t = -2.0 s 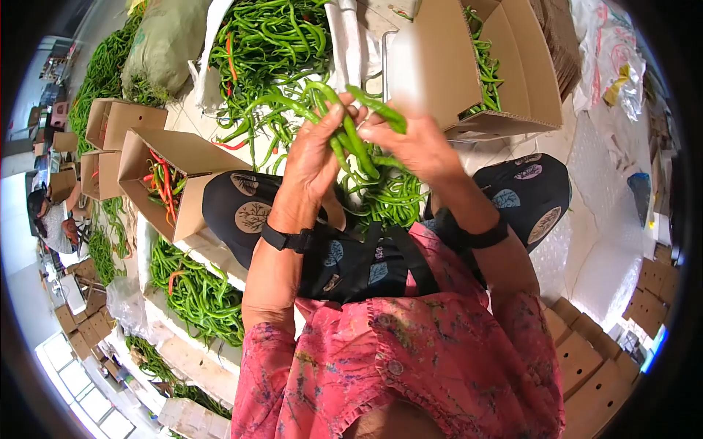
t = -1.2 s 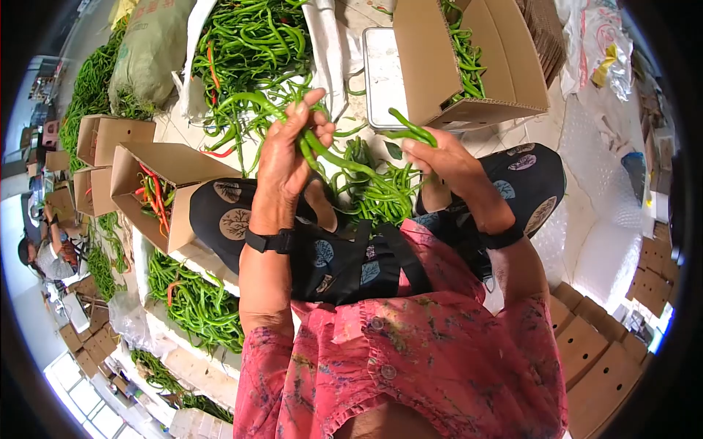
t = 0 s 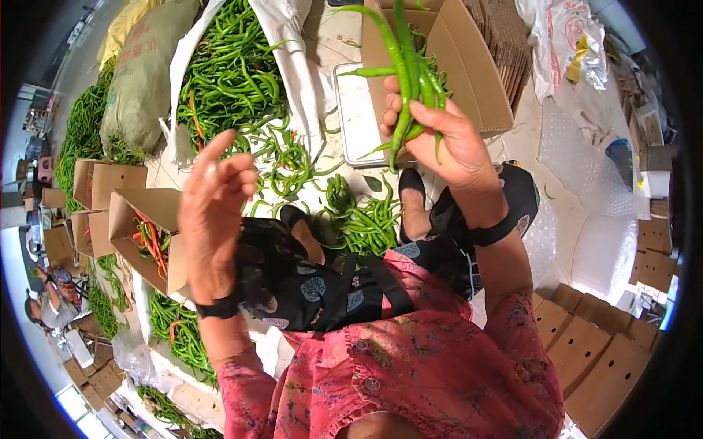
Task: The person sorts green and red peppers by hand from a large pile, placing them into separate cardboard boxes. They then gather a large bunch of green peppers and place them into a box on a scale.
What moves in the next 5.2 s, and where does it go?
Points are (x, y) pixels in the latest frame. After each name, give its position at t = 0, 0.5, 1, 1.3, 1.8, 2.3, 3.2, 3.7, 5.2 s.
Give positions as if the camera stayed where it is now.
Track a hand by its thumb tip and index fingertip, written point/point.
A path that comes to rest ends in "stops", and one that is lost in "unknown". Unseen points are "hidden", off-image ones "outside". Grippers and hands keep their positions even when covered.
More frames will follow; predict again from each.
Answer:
bunch of curved green peppers: hidden hidden hidden (256, 177) (264, 181) (242, 180) (260, 177) (241, 189) (189, 194)
bunch of long green peppers: hidden hidden hidden hidden (324, 163) (305, 155) (307, 160) (296, 157) (329, 142)
left hand: (213, 168)/(229, 136) (249, 198)/(255, 189) (292, 193)/(286, 180) (268, 184)/(258, 179) (264, 181)/(264, 177) (240, 176)/(237, 173) (268, 178)/(264, 166) (236, 188)/(238, 187) (164, 198)/(173, 176)
right hand: (419, 104)/(393, 80) (428, 99)/(435, 74) (329, 204)/(320, 193) (337, 212)/(337, 212) (325, 177)/(322, 171) (316, 172)/(320, 166) (303, 178)/(307, 173) (285, 168)/(290, 159) (314, 138)/(290, 129)

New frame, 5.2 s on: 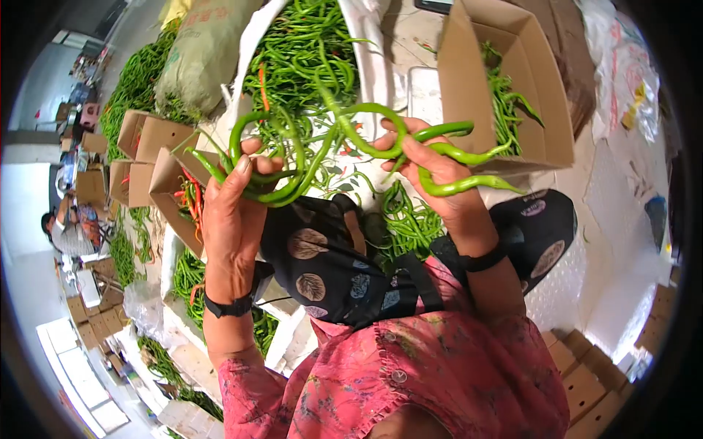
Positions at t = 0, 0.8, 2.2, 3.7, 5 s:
bunch of curved green peppers: (269, 165) (385, 188) (531, 114) hidden hidden
bunch of long green peppers: (423, 145) (418, 189) hidden hidden hidden
left hand: (242, 163)/(253, 143) (402, 179)/(423, 152) (535, 124)/(520, 97) (306, 186)/(303, 178) (342, 180)/(344, 171)
right hand: (411, 138)/(385, 123) (424, 170)/(428, 134) (497, 183)/(494, 165) (362, 183)/(366, 171) (357, 148)/(367, 149)

